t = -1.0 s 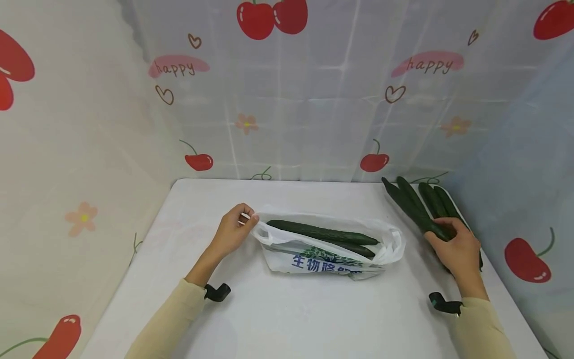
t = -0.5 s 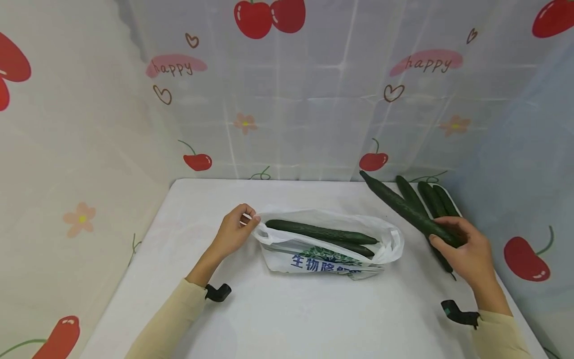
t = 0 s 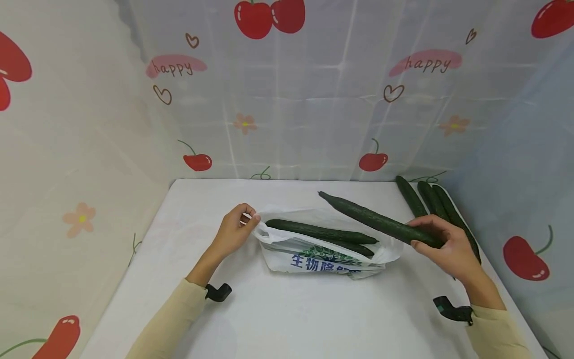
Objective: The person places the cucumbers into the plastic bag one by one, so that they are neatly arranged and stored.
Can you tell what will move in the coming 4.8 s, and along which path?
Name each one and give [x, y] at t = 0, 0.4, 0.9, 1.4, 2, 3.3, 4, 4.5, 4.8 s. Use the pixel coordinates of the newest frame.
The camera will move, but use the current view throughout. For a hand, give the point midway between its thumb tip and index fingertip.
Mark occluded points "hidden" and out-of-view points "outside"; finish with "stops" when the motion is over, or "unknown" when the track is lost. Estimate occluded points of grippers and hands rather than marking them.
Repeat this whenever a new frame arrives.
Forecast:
dark green cucumber: [378, 221] [354, 232] [324, 229] [317, 225] stops
right hand: [414, 234] [389, 238] [354, 232] [345, 228] [347, 228] [419, 222] [433, 232] [434, 231] [437, 230]

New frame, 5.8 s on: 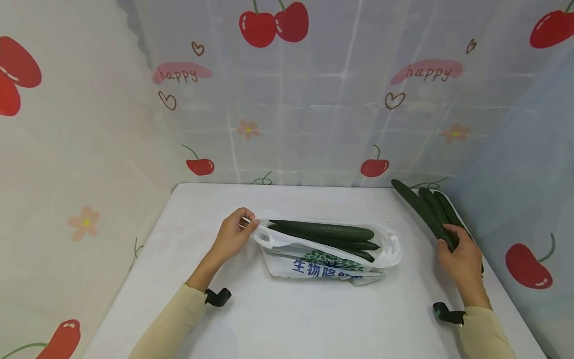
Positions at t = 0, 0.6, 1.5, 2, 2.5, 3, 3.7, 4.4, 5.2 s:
dark green cucumber: [430, 219] [413, 213] [379, 227] [351, 247] [326, 239] stops
dark green cucumber: [440, 214] [440, 214] [440, 214] [440, 214] [440, 214] [440, 214] [440, 214] [440, 214] [446, 230]
right hand: [447, 232] [436, 232] [409, 245] [386, 255] [357, 243] [343, 244] [350, 242] [405, 227] [454, 234]

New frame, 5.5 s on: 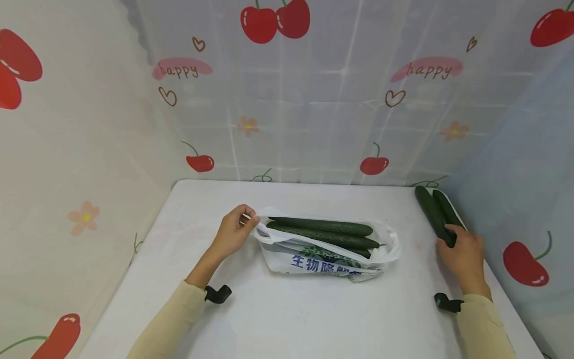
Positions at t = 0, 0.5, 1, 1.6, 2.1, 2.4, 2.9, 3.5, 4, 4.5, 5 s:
dark green cucumber: [440, 226] [434, 227] [434, 226] [424, 223] [393, 234] [381, 240] [351, 240] [323, 244] stops
right hand: [446, 233] [443, 236] [445, 233] [443, 238] [422, 247] [407, 251] [376, 247] [340, 248] [339, 251] [336, 246] [340, 250]

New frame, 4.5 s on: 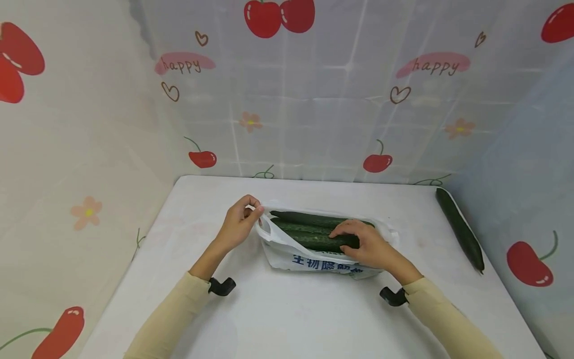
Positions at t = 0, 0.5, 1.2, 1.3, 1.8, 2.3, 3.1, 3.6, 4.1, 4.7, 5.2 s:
dark green cucumber: [461, 229] [461, 229] [461, 229] [461, 229] [461, 226] [461, 227] [461, 227] [459, 226] [450, 219] [419, 212] [383, 223]
right hand: [338, 244] [343, 248] [390, 222] [405, 218] [458, 222] [467, 230] [470, 230] [470, 231] [460, 225] [435, 223] [404, 232]

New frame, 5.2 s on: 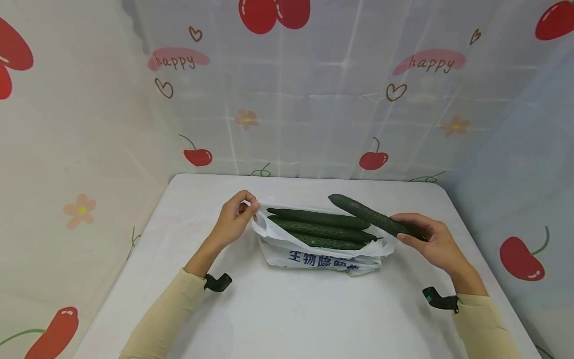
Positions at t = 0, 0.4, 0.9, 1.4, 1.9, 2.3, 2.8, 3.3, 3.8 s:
dark green cucumber: [378, 220] [354, 226] [324, 223] [312, 220] [314, 220] [320, 219] stops
left hand: [260, 205] [260, 205] [260, 206] [259, 206] [263, 216] [264, 219] [264, 218] [261, 212] [263, 217]
right hand: [399, 229] [374, 232] [347, 228] [333, 224] [336, 224] [349, 215] [372, 219] [380, 181] [373, 210]

